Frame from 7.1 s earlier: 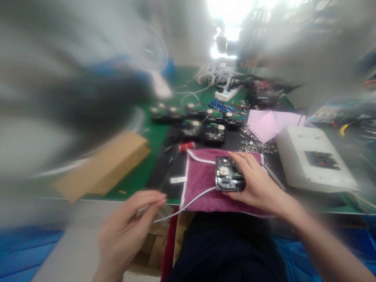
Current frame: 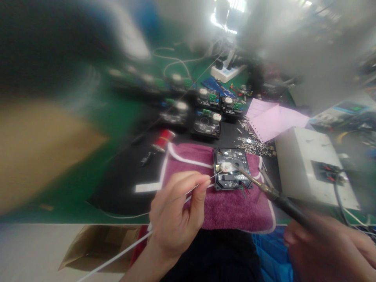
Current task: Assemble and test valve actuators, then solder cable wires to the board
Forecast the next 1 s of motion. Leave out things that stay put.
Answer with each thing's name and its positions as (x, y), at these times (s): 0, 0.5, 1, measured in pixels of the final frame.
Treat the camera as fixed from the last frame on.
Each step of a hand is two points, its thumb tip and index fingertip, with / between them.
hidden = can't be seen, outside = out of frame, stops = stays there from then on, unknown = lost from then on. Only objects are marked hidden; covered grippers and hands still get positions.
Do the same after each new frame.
thin silver solder wire: (202, 183) (200, 185) (192, 186)
left hand: (201, 183)/(205, 179) (204, 182)/(208, 177) (192, 187)/(196, 183)

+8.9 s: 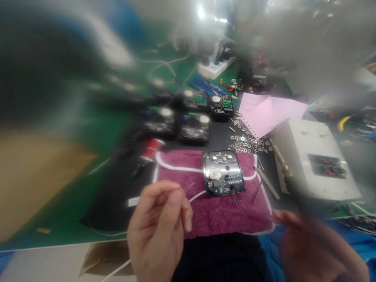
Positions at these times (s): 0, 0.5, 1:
thin silver solder wire: (179, 197) (176, 185) (177, 188)
left hand: (177, 195)/(177, 190) (162, 193)/(179, 185) (169, 190)/(176, 190)

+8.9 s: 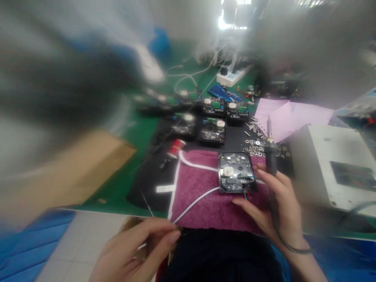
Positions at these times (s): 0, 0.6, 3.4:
thin silver solder wire: (149, 208) (145, 207) (167, 154)
black-handled soldering iron: (271, 166) (278, 171) hidden
left hand: (176, 237)/(175, 231) (218, 187)/(221, 180) (172, 156)/(174, 153)
right hand: (238, 199)/(259, 172) (252, 192)/(265, 175) unknown

